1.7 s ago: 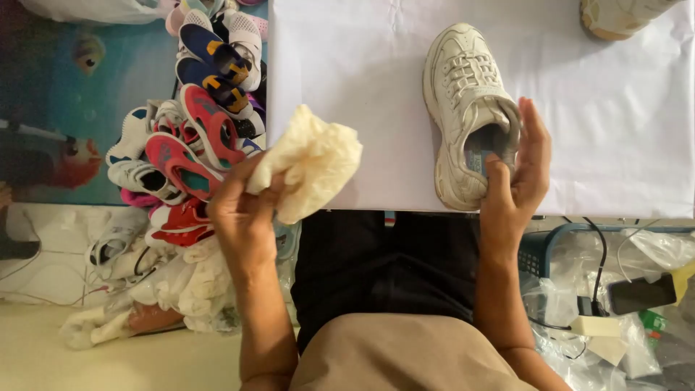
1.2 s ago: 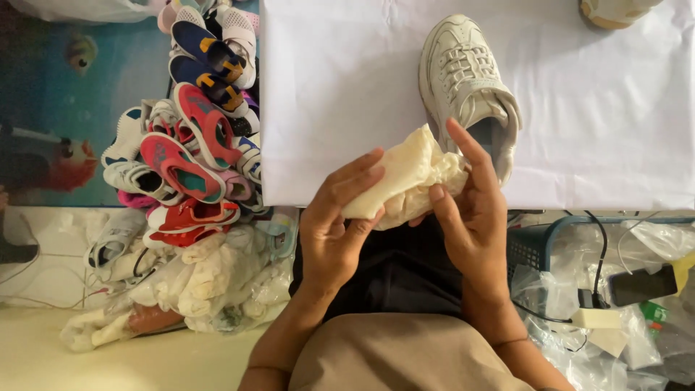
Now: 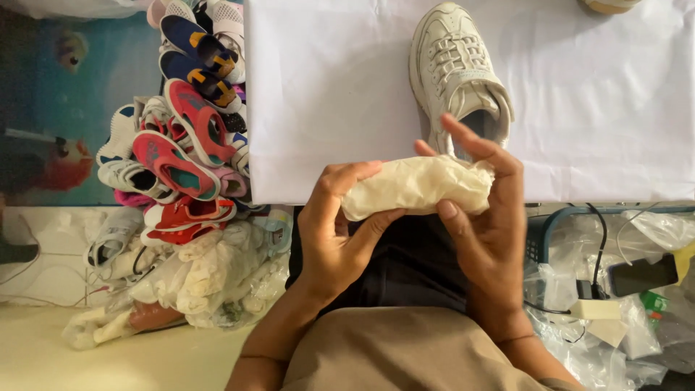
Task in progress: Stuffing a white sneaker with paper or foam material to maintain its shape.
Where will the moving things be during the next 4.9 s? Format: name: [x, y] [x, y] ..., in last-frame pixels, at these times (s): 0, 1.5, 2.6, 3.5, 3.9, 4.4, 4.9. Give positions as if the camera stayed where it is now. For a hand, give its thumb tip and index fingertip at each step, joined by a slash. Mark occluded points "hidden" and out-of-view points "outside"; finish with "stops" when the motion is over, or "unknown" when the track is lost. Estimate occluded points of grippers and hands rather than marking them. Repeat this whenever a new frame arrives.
white sneaker with blue insole: [460, 89] [406, 111] [408, 104] [402, 111] [390, 114] stops
crumpled cream stuffing paper: [417, 187] [398, 150] [395, 227] [388, 235] [391, 237] [370, 239] [359, 241]
left hand: [402, 210]/[376, 167] [385, 160]/[396, 146] [388, 253]/[403, 224] [379, 260]/[396, 232] [387, 256]/[403, 228] [365, 266]/[377, 231] [357, 262]/[364, 237]
right hand: [436, 203]/[467, 140] [422, 158]/[435, 102] [452, 126]/[445, 104] [439, 22]/[442, 10] [422, 144]/[351, 53] [402, 107]/[378, 83] [408, 82]/[385, 70]

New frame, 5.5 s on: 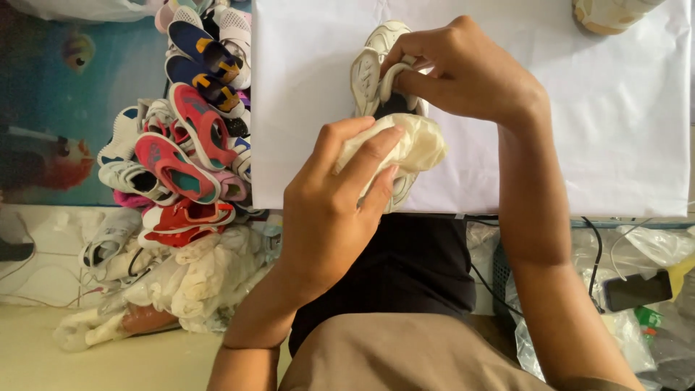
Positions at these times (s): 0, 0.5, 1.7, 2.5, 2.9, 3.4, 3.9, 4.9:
white sneaker with blue insole: [391, 109] [393, 107] [392, 116] [403, 123] [397, 125] [401, 123] [409, 119] [411, 114]
crumpled cream stuffing paper: [397, 146] [378, 135] [388, 137] [399, 140] [395, 136] [404, 129] hidden hidden
left hand: [389, 172]/[397, 130] [370, 133]/[386, 127] [373, 182]/[393, 151] [382, 146]/[392, 77] [376, 138]/[381, 70] [371, 125]/[385, 61] [384, 110]/[384, 77] [388, 118]/[392, 68]
right hand: [403, 79]/[390, 67] [401, 88]/[392, 73] [405, 100]/[395, 78] [420, 132]/[425, 106] [416, 129]/[419, 114] [411, 158]/[423, 72] [436, 122]/[421, 77] [439, 102]/[437, 81]

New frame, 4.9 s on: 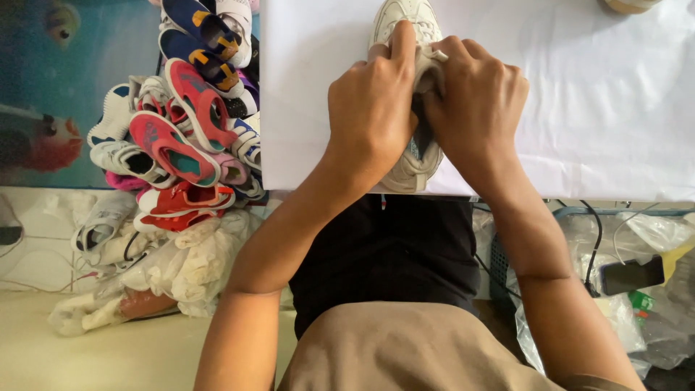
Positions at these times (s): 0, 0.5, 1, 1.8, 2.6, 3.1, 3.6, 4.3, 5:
white sneaker with blue insole: [415, 91] [417, 90] [413, 87] [411, 88] [413, 92] [411, 97] [403, 94] stops
left hand: [391, 95]/[398, 40] [382, 96]/[395, 29] [386, 96]/[401, 35] [380, 98]/[390, 39] [393, 84]/[392, 56] [396, 113]/[377, 51] [380, 107]/[374, 43] [382, 132]/[372, 61] [387, 126]/[375, 70]
right hand: [444, 78]/[443, 56] [448, 89]/[442, 46] [433, 85]/[444, 51] [433, 78]/[437, 47] [431, 109]/[432, 53] [443, 107]/[432, 58] [425, 109]/[426, 59] [391, 126]/[406, 111] [394, 137]/[395, 128]

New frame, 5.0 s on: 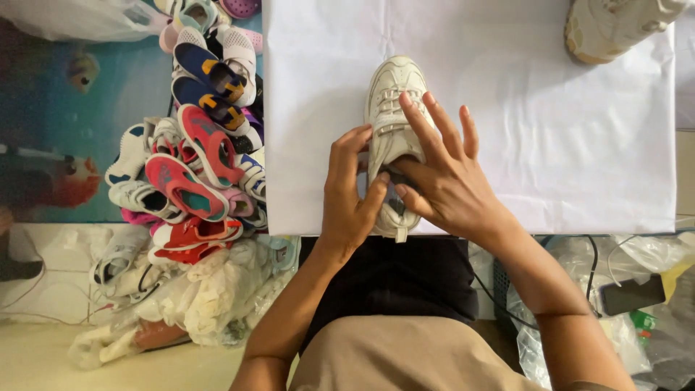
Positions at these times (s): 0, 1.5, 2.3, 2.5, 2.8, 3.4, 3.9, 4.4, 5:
white sneaker with blue insole: [396, 146] [407, 147] [414, 121] [419, 116] [425, 109] [420, 107] stops
left hand: [385, 177]/[373, 130] [387, 174]/[378, 133] [452, 190]/[413, 170] [466, 194]/[417, 158] [458, 197]/[423, 136] [449, 178]/[413, 169] [476, 200]/[428, 142] [465, 185]/[425, 170] [466, 213]/[426, 149]
right hand: [391, 187]/[392, 173] [424, 178]/[432, 125] [434, 139]/[439, 106] [429, 154]/[448, 101] [447, 151]/[462, 105] [448, 144]/[441, 137] [452, 146]/[444, 126] [440, 160]/[434, 136] [440, 146]/[435, 131]

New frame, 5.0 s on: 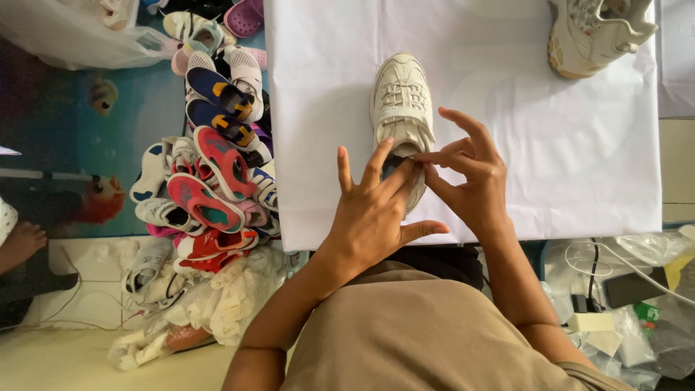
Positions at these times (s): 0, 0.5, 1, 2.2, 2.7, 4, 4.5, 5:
left hand: [448, 229]/[414, 171] [447, 222]/[414, 182] [445, 217]/[417, 185] [449, 215]/[411, 180] [451, 225]/[417, 178] [437, 228]/[418, 169] [447, 226]/[414, 163] [446, 222]/[414, 162]
right hand: [426, 167]/[420, 156] [424, 174]/[444, 132] [433, 164]/[443, 131] [437, 168]/[438, 126] [430, 170]/[435, 129] stops

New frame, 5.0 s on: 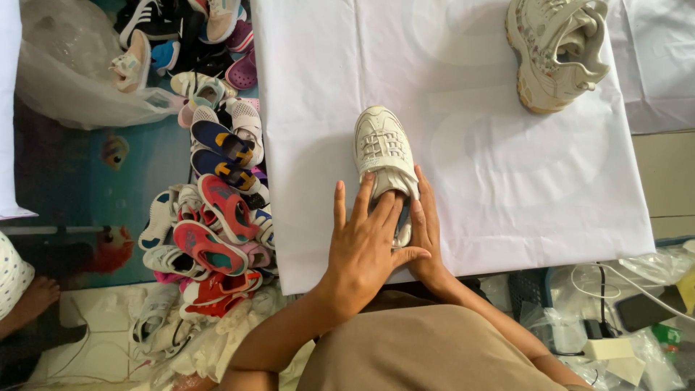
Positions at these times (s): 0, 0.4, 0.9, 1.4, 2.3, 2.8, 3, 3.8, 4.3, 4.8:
left hand: [430, 251]/[396, 196] [429, 260]/[399, 201] [422, 259]/[389, 206] [429, 253]/[394, 201] [438, 247]/[403, 208] [437, 242]/[398, 206] [439, 240]/[394, 202] [437, 233]/[384, 212] [432, 244]/[395, 210] [436, 243]/[400, 205]
right hand: [416, 203]/[414, 169] [411, 203]/[413, 167] [412, 202]/[420, 167] [414, 201]/[423, 167] [406, 207]/[416, 168] stops

